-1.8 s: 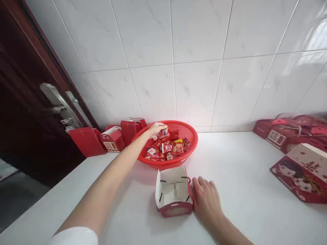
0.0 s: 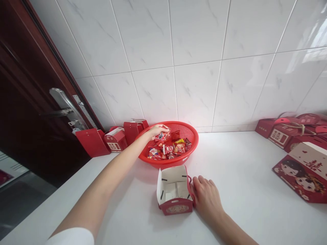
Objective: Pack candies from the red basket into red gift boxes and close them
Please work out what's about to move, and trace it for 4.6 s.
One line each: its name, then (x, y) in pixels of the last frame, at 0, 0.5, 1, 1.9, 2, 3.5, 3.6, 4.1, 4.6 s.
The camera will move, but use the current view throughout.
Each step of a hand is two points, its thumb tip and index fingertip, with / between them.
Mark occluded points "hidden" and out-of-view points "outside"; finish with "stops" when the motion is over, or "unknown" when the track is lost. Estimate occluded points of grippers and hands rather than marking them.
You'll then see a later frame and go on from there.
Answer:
red-orange snack packet: hidden hidden hidden hidden hidden (165, 151) (165, 151) (163, 141) (181, 171)
left hand: (171, 128)/(169, 130) (170, 133)/(167, 137) (170, 138)/(169, 139) (171, 140)/(170, 141) (169, 137)/(168, 137) (175, 145)/(172, 145) (176, 148)/(173, 147) (173, 133)/(170, 135) (195, 147)/(196, 149)
right hand: (195, 184)/(195, 192) (195, 184)/(195, 193) (195, 184)/(196, 193) (196, 184)/(195, 193) (196, 183)/(196, 193) (196, 184)/(195, 193) (196, 184)/(195, 193) (195, 184)/(196, 194) (206, 165)/(199, 164)

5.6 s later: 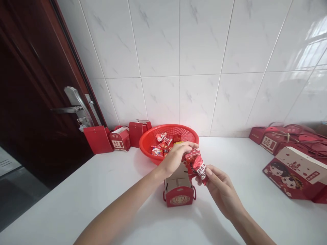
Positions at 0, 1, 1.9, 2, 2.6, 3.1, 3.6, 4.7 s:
small red gift box with cord handles: (179, 189) (179, 189) (179, 189) (179, 189) (179, 189) (179, 189) (182, 187) (181, 198)
red and white candy packet: (200, 170) (207, 168) (202, 175) (204, 175) (200, 175) (176, 156) (167, 173) (182, 182)
red-orange snack packet: (193, 163) (199, 162) (190, 164) (181, 162) (175, 181) stops
left hand: (191, 147)/(199, 149) (183, 168)/(191, 165) (187, 159)/(193, 158) (178, 157)/(184, 157) (187, 161)/(187, 169) (174, 150)/(173, 157) (164, 168)/(159, 173) (172, 180)/(174, 189)
right hand: (206, 168)/(200, 176) (212, 164)/(211, 177) (208, 173)/(203, 181) (209, 172)/(204, 181) (205, 172)/(201, 180) (194, 189)/(185, 174) (199, 188)/(188, 189) (196, 187)/(191, 190)

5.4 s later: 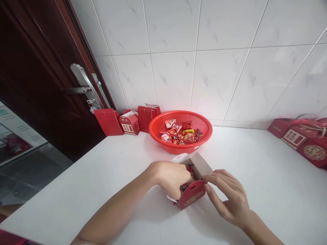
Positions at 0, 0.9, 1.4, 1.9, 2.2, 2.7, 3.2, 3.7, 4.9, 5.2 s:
small red gift box with cord handles: (191, 185) (199, 180) (199, 178) (196, 183) (195, 184) (196, 184) (194, 183) stops
left hand: (178, 197)/(180, 194) (188, 187)/(194, 175) (187, 161)/(183, 167) unknown
right hand: (208, 184)/(203, 184) (221, 169)/(216, 164) (221, 168)/(215, 165) (216, 172)/(218, 177) (214, 175)/(214, 181) (213, 174)/(213, 180) (212, 177)/(210, 175) (210, 175)/(208, 174) (210, 174)/(209, 178) (210, 175)/(210, 180)

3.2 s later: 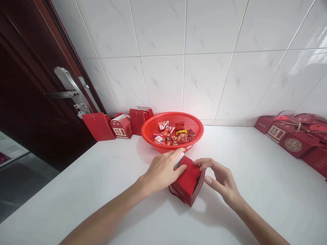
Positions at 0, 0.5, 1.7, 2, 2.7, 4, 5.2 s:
left hand: (184, 165)/(186, 151) (186, 168)/(186, 147) (175, 167)/(183, 155) (174, 169)/(182, 156) (178, 170)/(180, 154) (183, 181)/(188, 173) (182, 172)/(189, 170)
right hand: (203, 175)/(202, 173) (202, 173)/(200, 172) (202, 172)/(201, 176) (202, 173)/(202, 178) (204, 174)/(204, 178) (195, 171)/(194, 164) (192, 174)/(189, 157)

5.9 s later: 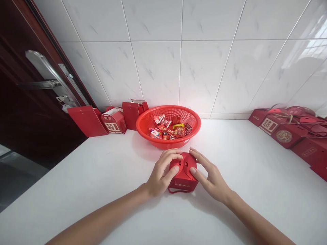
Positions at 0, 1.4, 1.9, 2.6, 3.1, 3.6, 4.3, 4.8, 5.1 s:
small red gift box with cord handles: (183, 174) (185, 174) (187, 177) (188, 184) (182, 169) (180, 167) (182, 168) stops
left hand: (178, 165)/(183, 160) (182, 173)/(187, 168) (181, 175)/(193, 171) (186, 203)/(191, 183) (182, 171)/(183, 165) (179, 162)/(182, 155) (185, 164)/(189, 162) (181, 163)/(186, 160) (181, 162)/(185, 160)
right hand: (191, 167)/(186, 151) (199, 157)/(191, 149) (198, 153)/(192, 159) (193, 164)/(188, 163) (203, 158)/(205, 162) (192, 165)/(189, 162) (191, 165)/(190, 167) (192, 163)/(191, 166) (193, 163)/(192, 166)

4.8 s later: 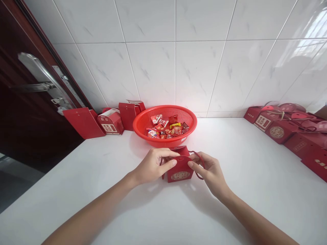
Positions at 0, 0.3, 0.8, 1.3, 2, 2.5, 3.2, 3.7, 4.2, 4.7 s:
small red gift box with cord handles: (179, 165) (180, 166) (180, 165) (180, 165) (179, 165) (179, 165) (175, 172) (180, 164) (202, 146) (192, 166)
left hand: (177, 161)/(182, 158) (177, 160)/(182, 158) (170, 150)/(172, 147) (172, 154)/(176, 155) (165, 161)/(169, 149) (170, 153)/(179, 147) (174, 159)/(178, 140) (175, 159)/(178, 140) (177, 165)/(181, 160) (182, 170)/(180, 150)
right hand: (188, 160)/(187, 164) (189, 160)/(188, 164) (191, 158)/(191, 160) (191, 159)/(186, 158) (192, 160)/(183, 161) (192, 155)/(187, 156) (169, 152)/(177, 156) (178, 144)/(184, 147) (205, 128)/(208, 130) (199, 142)/(203, 139)

